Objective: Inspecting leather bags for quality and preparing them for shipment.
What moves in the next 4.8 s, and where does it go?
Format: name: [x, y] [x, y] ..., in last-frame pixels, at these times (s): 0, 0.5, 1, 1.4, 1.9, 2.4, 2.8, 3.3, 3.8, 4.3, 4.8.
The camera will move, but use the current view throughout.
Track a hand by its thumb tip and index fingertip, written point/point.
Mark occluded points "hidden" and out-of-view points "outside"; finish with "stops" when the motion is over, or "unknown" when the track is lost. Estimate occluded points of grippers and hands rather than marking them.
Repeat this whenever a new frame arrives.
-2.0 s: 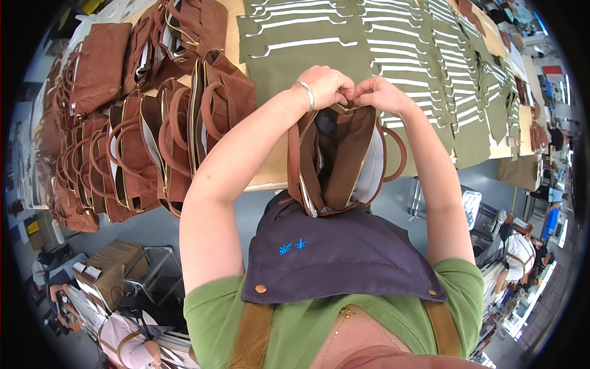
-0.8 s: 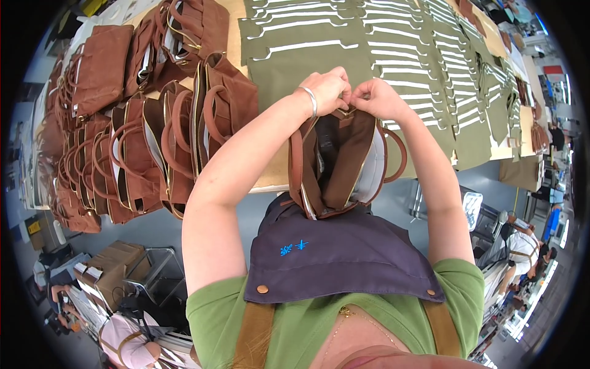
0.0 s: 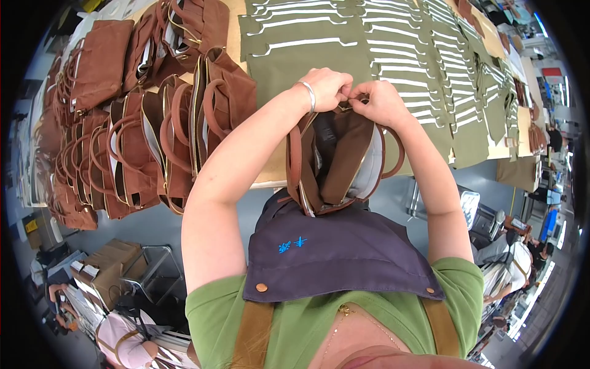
brown leather handbag with gold zipper: [337, 158] [335, 157] [326, 146] [320, 143] [315, 175] [306, 167] [305, 168] [299, 158] [314, 161] [312, 184] [308, 164]
left hand: [339, 98]/[342, 92] [338, 100]/[337, 96] [313, 202]/[316, 199] [290, 184]/[297, 185] [285, 164]/[295, 145] [296, 163]/[293, 151] [275, 181]/[279, 153] [316, 178]/[317, 167] [341, 203]/[340, 197] [316, 206]/[313, 201] [299, 192]/[299, 185]
right hand: [354, 104]/[353, 100] [350, 100]/[349, 98] [356, 188]/[346, 182] [359, 183]/[355, 180] [336, 172]/[316, 148] [320, 118]/[313, 116] [326, 108]/[324, 106] [318, 110]/[318, 113] [325, 120]/[320, 110] [317, 153]/[335, 148] [320, 152]/[321, 149]

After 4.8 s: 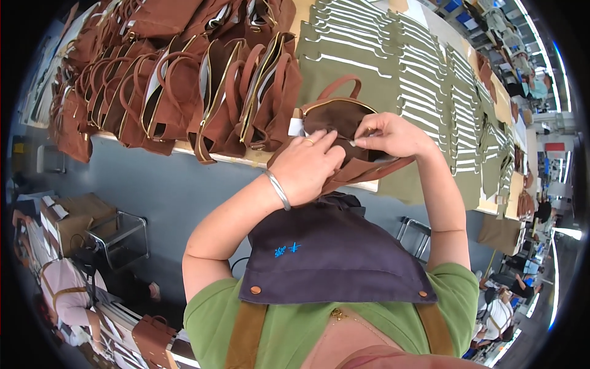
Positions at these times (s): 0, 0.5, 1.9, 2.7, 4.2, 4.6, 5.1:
left hand: [329, 170]/[332, 163] [348, 157]/[344, 152] [353, 155]/[349, 151] [354, 155]/[348, 149] [363, 158]/[361, 152] [362, 153]/[356, 151] [356, 152]/[352, 138]
right hand: [356, 140]/[355, 140] [369, 149]/[360, 146] [380, 147]/[362, 148] [386, 148]/[369, 148] [378, 159]/[372, 151] [375, 154]/[371, 148] [375, 134]/[367, 125]

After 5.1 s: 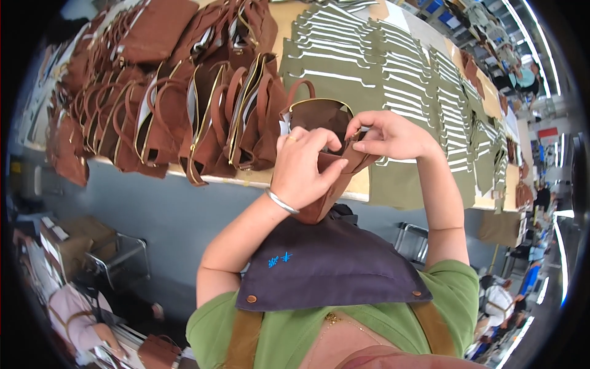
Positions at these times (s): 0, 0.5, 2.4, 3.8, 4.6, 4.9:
brown leather handbag with gold zipper: [327, 155] [328, 154] [323, 156] [339, 144] [324, 143] [323, 140]
left hand: [341, 166]/[336, 153] [340, 160]/[337, 154] [347, 163]/[338, 163] [327, 162]/[328, 159] [306, 181]/[311, 175] [304, 167]/[305, 159]
right hand: [358, 147]/[351, 138] [343, 139]/[341, 140] [354, 148]/[355, 147] [375, 168]/[378, 159] [326, 178]/[325, 171] [326, 187]/[323, 182]

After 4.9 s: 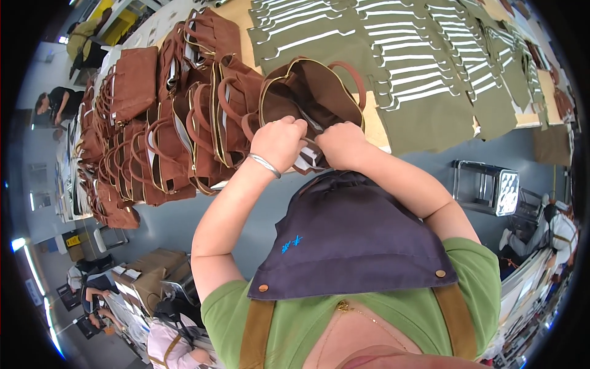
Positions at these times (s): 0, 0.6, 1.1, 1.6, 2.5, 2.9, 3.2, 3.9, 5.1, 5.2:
brown leather handbag with gold zipper: [310, 111] [313, 112] [310, 114] [313, 112] [320, 124] [317, 126] stops
left hand: [299, 145]/[296, 137] [310, 136]/[314, 127] [304, 149]/[303, 144] [300, 166]/[303, 165] [304, 134]/[303, 123] [300, 139]/[296, 129] [298, 144]/[297, 131] [295, 139]/[290, 133] [298, 137]/[296, 125] [299, 136]/[297, 127]
right hand: [332, 156]/[329, 150] [319, 126]/[322, 130] [324, 136]/[328, 137] [332, 149]/[329, 147] [328, 123]/[327, 121] [320, 130]/[318, 130] [318, 128]/[321, 128] [320, 135]/[311, 134] [312, 147]/[318, 145] [313, 145]/[318, 143]

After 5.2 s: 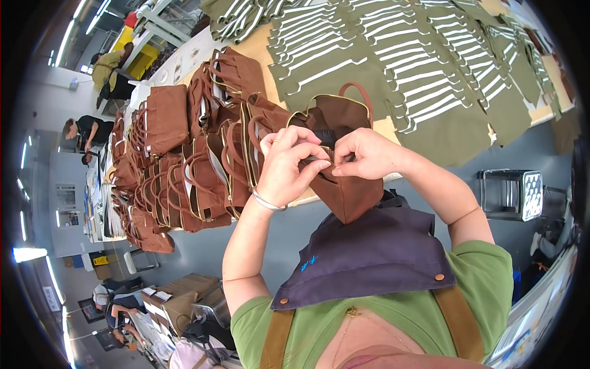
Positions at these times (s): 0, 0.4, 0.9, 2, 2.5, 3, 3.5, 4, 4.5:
left hand: [323, 167]/[321, 159] [319, 164]/[316, 157] [321, 158]/[317, 154] [322, 154]/[315, 153] [324, 152]/[315, 152] [324, 159]/[316, 154] [323, 160]/[322, 149] [333, 156]/[330, 153] [327, 166]/[326, 159]
right hand: [336, 175]/[341, 172] [338, 169]/[338, 165] [336, 153]/[332, 152] [339, 156]/[333, 152] [340, 156]/[334, 154] [341, 154]/[337, 154] [347, 154]/[340, 153] [352, 150]/[349, 148] [333, 175]/[342, 168]

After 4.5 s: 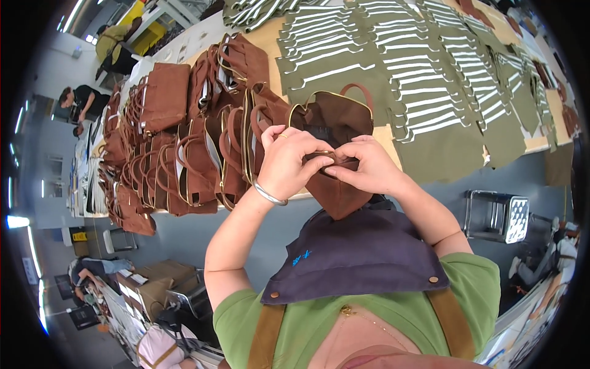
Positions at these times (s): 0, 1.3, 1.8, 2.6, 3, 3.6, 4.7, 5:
brown leather handbag with gold zipper: [334, 151] [336, 155] [330, 157] [330, 164] [329, 166] [331, 166] [336, 168] [337, 168]
left hand: [326, 162]/[326, 156] [320, 170]/[316, 167] [305, 166]/[308, 153] [316, 159]/[314, 156] [318, 167]/[319, 163] [326, 173]/[326, 172] [321, 168]/[322, 161] [332, 169]/[332, 162]
right hand: [331, 173]/[340, 167] [350, 192]/[349, 161] [355, 170]/[351, 152] [350, 159]/[348, 155] [349, 162]/[346, 161] [350, 165]/[349, 162] [355, 163]/[356, 160] [351, 170]/[353, 163]

